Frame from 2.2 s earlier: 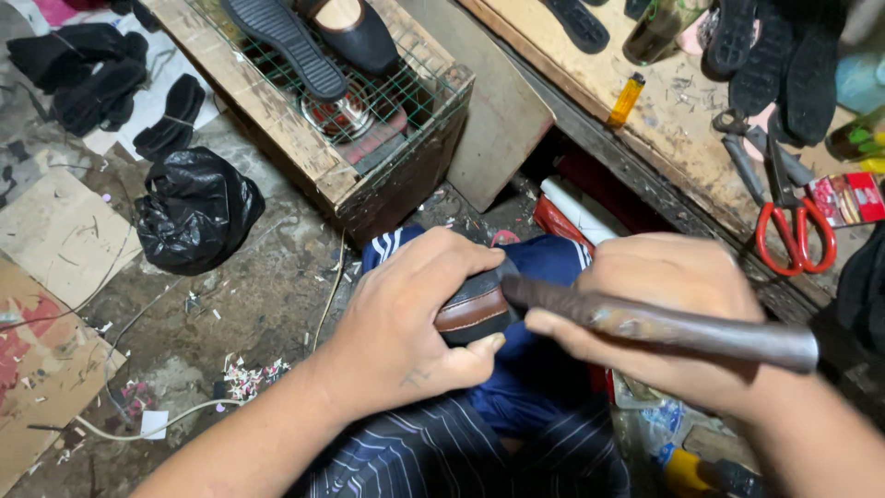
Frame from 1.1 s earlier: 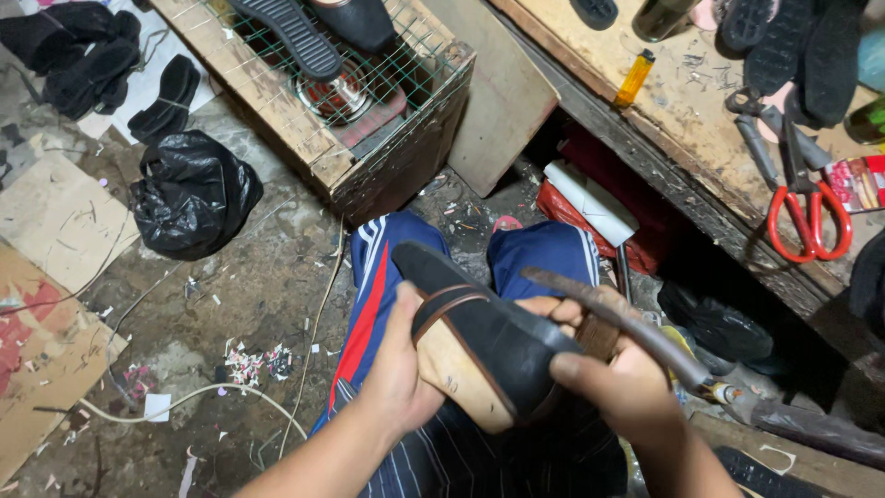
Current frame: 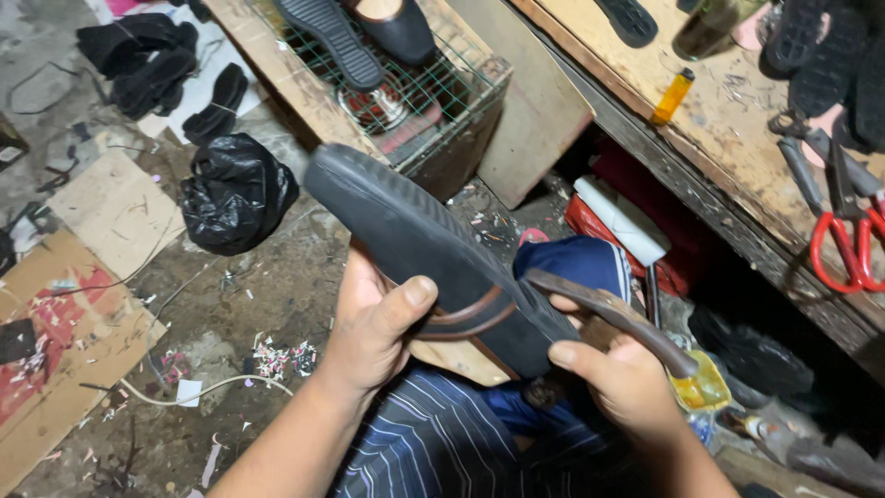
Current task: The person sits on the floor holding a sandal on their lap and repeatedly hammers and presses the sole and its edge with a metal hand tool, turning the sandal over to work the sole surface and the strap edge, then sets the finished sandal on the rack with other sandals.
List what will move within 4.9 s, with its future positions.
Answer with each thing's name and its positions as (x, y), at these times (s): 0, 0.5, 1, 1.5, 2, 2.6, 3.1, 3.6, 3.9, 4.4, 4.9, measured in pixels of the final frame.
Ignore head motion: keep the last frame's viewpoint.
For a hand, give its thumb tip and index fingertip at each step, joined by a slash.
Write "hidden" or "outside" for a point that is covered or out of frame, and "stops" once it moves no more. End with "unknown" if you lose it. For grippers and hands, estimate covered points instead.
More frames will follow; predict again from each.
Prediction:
black strap sandal on a wooden last: (440, 270) (449, 308) (407, 272) (397, 268) (415, 345) (443, 365) (463, 372) (479, 414) (422, 321) (447, 331) (437, 397)
metal cobbler's hammer with wooden handle: (613, 318) (589, 339) (636, 326) (591, 367) (621, 325) (602, 349) (647, 335) (674, 396) (676, 329) (617, 358) (601, 414)
left hand: (428, 279)/(410, 200) (406, 256)/(392, 196) (427, 291)/(377, 178) (437, 271)/(410, 193) (452, 211)/(470, 264) (494, 233)/(493, 287) (511, 253)/(516, 313) (546, 288)/(535, 344) (449, 174)/(466, 252) (477, 184)/(494, 258) (526, 246)/(503, 304)
right hand: (558, 354)/(560, 303) (548, 375)/(536, 330) (602, 323)/(602, 312) (599, 383)/(593, 344) (569, 347)/(563, 318) (514, 340)/(537, 329) (560, 357)/(583, 344) (540, 397)/(602, 387) (579, 323)/(599, 311) (534, 335)/(564, 326) (546, 388)/(586, 394)

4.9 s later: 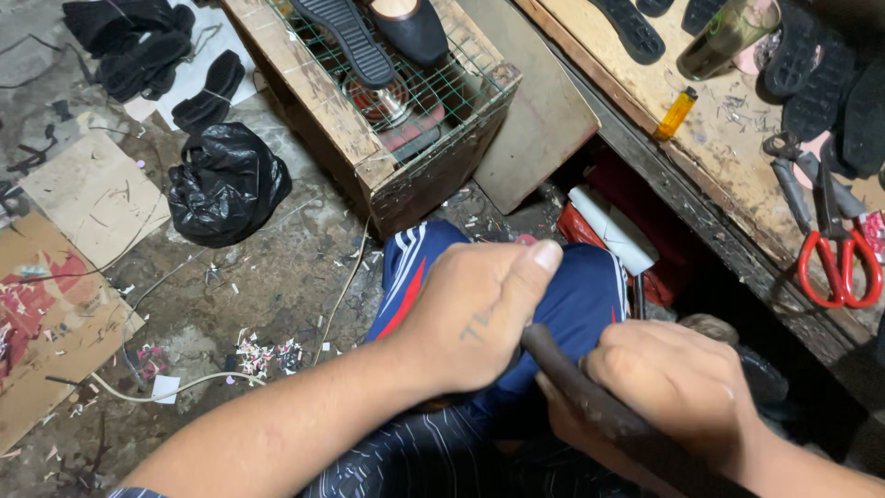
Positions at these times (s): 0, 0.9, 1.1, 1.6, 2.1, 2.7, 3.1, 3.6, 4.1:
black strap sandal on a wooden last: (449, 398) (437, 326) (437, 326) (421, 287) (503, 298) (556, 290) (565, 292) (596, 305) (512, 256)
metal cobbler's hammer with wooden handle: (615, 419) (656, 322) (594, 328) (567, 387) (569, 392) (572, 400) (572, 400) (572, 400) (566, 394)
left hand: (546, 251)/(516, 308) (485, 184)/(481, 256) (482, 168)/(481, 244) (318, 72)/(356, 138) (368, 152)/(410, 170) (423, 182)/(455, 175) (432, 189)/(465, 182) (491, 254)/(497, 242) (525, 257)/(541, 265)
right hand: (556, 392)/(598, 399) (573, 315)/(583, 313) (517, 329)/(533, 330) (556, 418)/(573, 372) (562, 375)/(595, 314) (643, 346)/(614, 296) (649, 336)/(617, 286) (677, 312)/(668, 284) (553, 421)/(585, 378)

